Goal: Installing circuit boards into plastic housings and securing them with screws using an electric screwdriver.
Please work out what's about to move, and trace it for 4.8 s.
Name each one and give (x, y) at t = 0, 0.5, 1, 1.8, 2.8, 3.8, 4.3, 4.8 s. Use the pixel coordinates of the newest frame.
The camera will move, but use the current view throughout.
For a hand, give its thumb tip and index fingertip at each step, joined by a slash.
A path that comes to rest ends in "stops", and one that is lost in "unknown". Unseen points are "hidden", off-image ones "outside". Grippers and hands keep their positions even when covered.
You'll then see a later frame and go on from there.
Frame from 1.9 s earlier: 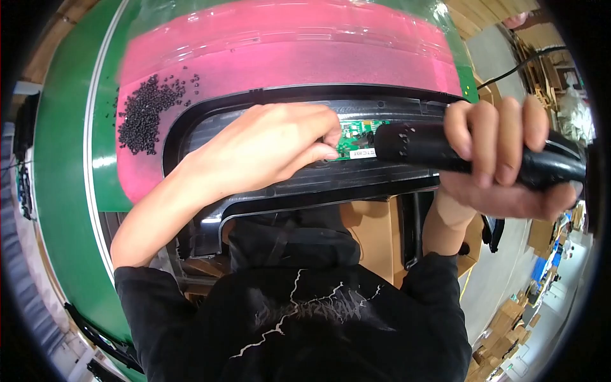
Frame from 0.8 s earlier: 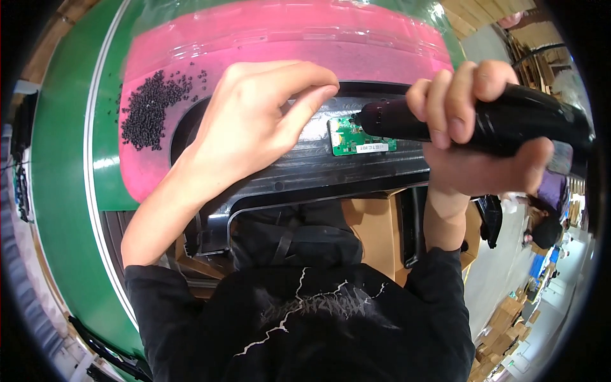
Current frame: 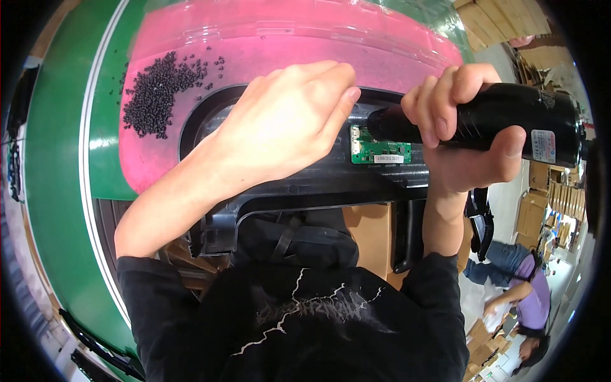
black electric screwdriver: (473, 119) (484, 144) (493, 161) (474, 179) (519, 193) (483, 114) (441, 66) (441, 66)
black plastic housing: (329, 164) (329, 164) (329, 164) (329, 164) (329, 164) (329, 164) (338, 140) hidden
black plastic housing: (481, 222) (481, 222) (481, 222) (481, 222) (481, 222) (481, 222) (481, 222) (475, 200)
left hand: (351, 93)/(337, 95) (344, 125)/(339, 112) (356, 134)/(360, 119) (363, 109)/(357, 97) (367, 198)/(387, 105) (197, 183)/(178, 195) (175, 225)/(209, 206) (45, 286)/(38, 268)
right hand: (534, 144)/(456, 90) (565, 221)/(521, 120) (585, 224)/(558, 142) (517, 237)/(461, 148) (555, 261)/(539, 172) (512, 87)/(492, 81) (529, 126)/(528, 113) (467, 194)/(459, 219)

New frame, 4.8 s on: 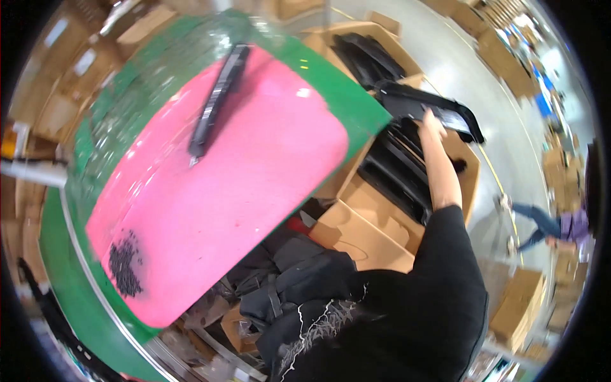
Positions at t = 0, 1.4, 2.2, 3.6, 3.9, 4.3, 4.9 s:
black electric screwdriver: (219, 100) (219, 100) (219, 100) (219, 100) (219, 100) (219, 100) (187, 101)
black plastic housing: (57, 320) outside stops
black plastic housing: (430, 110) (245, 199) (226, 213) (255, 203) (255, 205) (236, 211) (230, 200)
green circuit board: hidden hidden (101, 129) (249, 182) (251, 182) (238, 177) (230, 172)
left hand: outside (173, 278)/(169, 269) (164, 286)/(161, 286) (201, 221)/(183, 198) (201, 218)/(184, 195) (171, 225)/(145, 189) (134, 218)/(133, 208)
right hand: (425, 110)/(439, 135) (288, 276)/(279, 260) (98, 143)/(77, 130) (240, 182)/(221, 157) (240, 180)/(221, 156) (226, 181)/(200, 135) (173, 51)/(178, 49)

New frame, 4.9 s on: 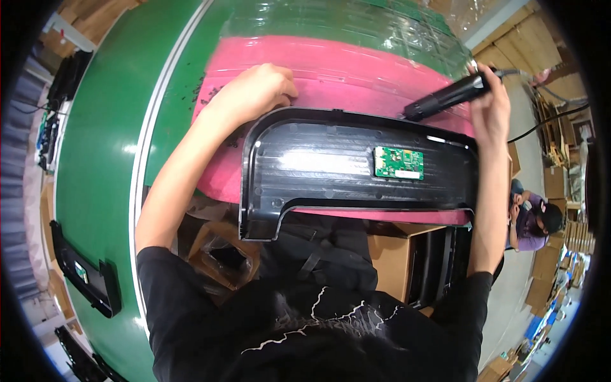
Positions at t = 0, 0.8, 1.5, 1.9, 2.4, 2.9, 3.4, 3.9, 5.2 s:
black electric screwdriver: (451, 96) (496, 156) (489, 169) (488, 134) (482, 121) (484, 125) (464, 133) (459, 115) (457, 126)
left hand: (286, 100)/(295, 91) (390, 116)/(394, 111) (402, 140)/(406, 130) (374, 130)/(385, 131) (367, 136)/(390, 139) (363, 137)/(388, 137) (391, 134)/(398, 121) (379, 121)/(389, 106) (383, 123)/(393, 113)
right hand: (488, 69)/(483, 66) (573, 196)/(556, 142) (545, 223)/(540, 162) (521, 138)/(485, 111) (502, 112)/(472, 99) (503, 122)/(473, 102) (536, 168)/(502, 111) (511, 132)/(460, 87) (541, 171)/(506, 110)

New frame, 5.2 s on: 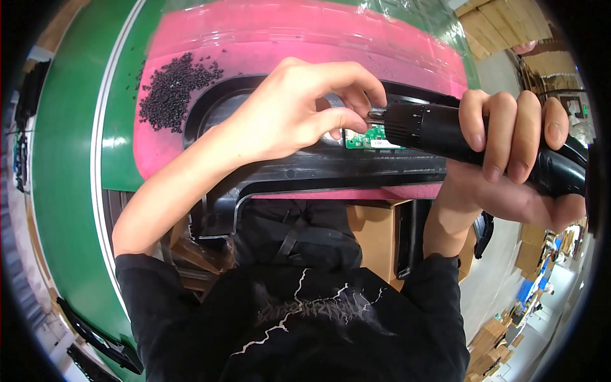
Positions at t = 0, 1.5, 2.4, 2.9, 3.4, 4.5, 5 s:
black electric screwdriver: (473, 137) (463, 138) (495, 176) (510, 148) (498, 129) (454, 61) (496, 128)
black plastic housing: (329, 155) (329, 155) (329, 155) (329, 155) (329, 155) (350, 109) (338, 141)
green circuit board: (370, 138) (370, 138) (370, 138) (370, 138) (370, 138) (346, 117) (377, 133)
left hand: (358, 116)/(374, 101) (348, 117)/(336, 106) (365, 177)/(384, 124) (350, 92)/(352, 65) (196, 124)/(185, 145) (193, 173)/(176, 155) (186, 183)/(181, 195)
right hand: (570, 236)/(557, 146) (505, 197)/(430, 99) (552, 264)/(544, 170) (542, 170)/(502, 123) (515, 152)/(493, 114) (502, 103)/(493, 94) (506, 146)/(488, 122)

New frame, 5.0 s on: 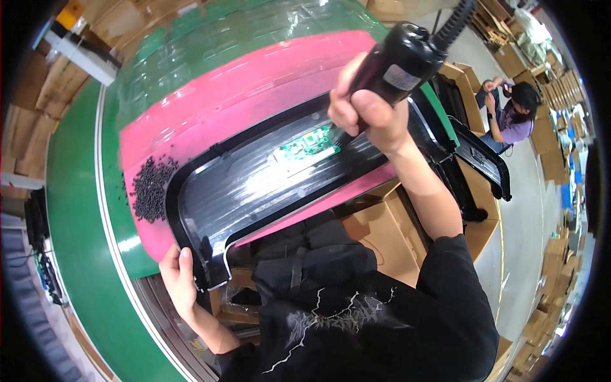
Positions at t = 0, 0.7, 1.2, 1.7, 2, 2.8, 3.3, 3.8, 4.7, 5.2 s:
black electric screwdriver: (387, 78) (342, 60) stops
black plastic housing: (286, 172) (272, 148) (34, 199) (85, 308) (100, 324) stops
green circuit board: (307, 150) (246, 167) (140, 250) (86, 305) (96, 323) stops
black plastic housing: (480, 158) (480, 158) (471, 156) (478, 151) (493, 153) (281, 183) (287, 179) (273, 173) (288, 181) (282, 183)
green circuit board: hidden hidden hidden hidden hidden (179, 7) (214, 3) (177, 66) (287, 154) (291, 154)
left hand: (185, 248)/(185, 258) (162, 280)/(169, 250) (95, 354)/(91, 336) (93, 309)/(91, 291) (189, 234)/(182, 205) (191, 232)/(186, 220) (185, 232)/(180, 235) (186, 203)/(151, 170) (255, 178)/(247, 146) (248, 177)/(241, 143)
right hand: (354, 95)/(341, 88) (466, 68)/(477, 64) (454, 150)/(452, 157) (493, 163)/(490, 160) (474, 177)/(473, 180) (244, 142)/(236, 133) (233, 8)/outside (175, 97)/(179, 4) (309, 158)/(299, 126) (305, 155)/(294, 124)

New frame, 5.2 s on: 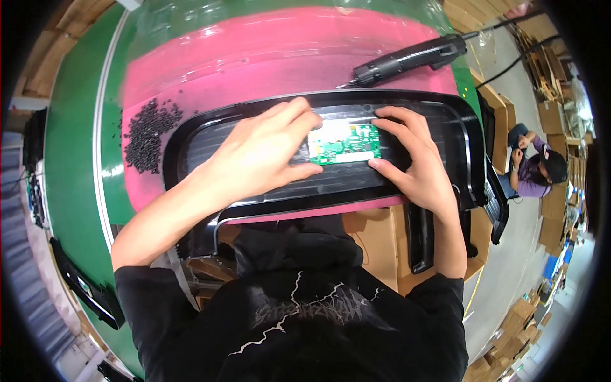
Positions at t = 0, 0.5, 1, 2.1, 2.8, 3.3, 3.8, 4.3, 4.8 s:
black electric screwdriver: (409, 60) (409, 60) (384, 21) (461, 108) (450, 104) (451, 90) (440, 60) (431, 53) (427, 54)
black plastic housing: (325, 170) (322, 146) stops
green circuit board: (345, 143) (359, 127) stops
left hand: (310, 165)/(315, 123) (172, 112)/(174, 91) (176, 104)/(183, 93) (298, 101)/(304, 82) (321, 96)/(328, 77) (330, 87)/(339, 74) (329, 102)/(328, 94) (328, 108)/(325, 99) (323, 105)/(323, 97)
right hand: (380, 161)/(382, 123) (488, 68)/(485, 60) outside (580, 211)/(571, 117) (560, 191)/(542, 94) (545, 163)/(517, 70) (490, 60)/(432, 35) (467, 43)/(418, 32) (457, 50)/(411, 33)

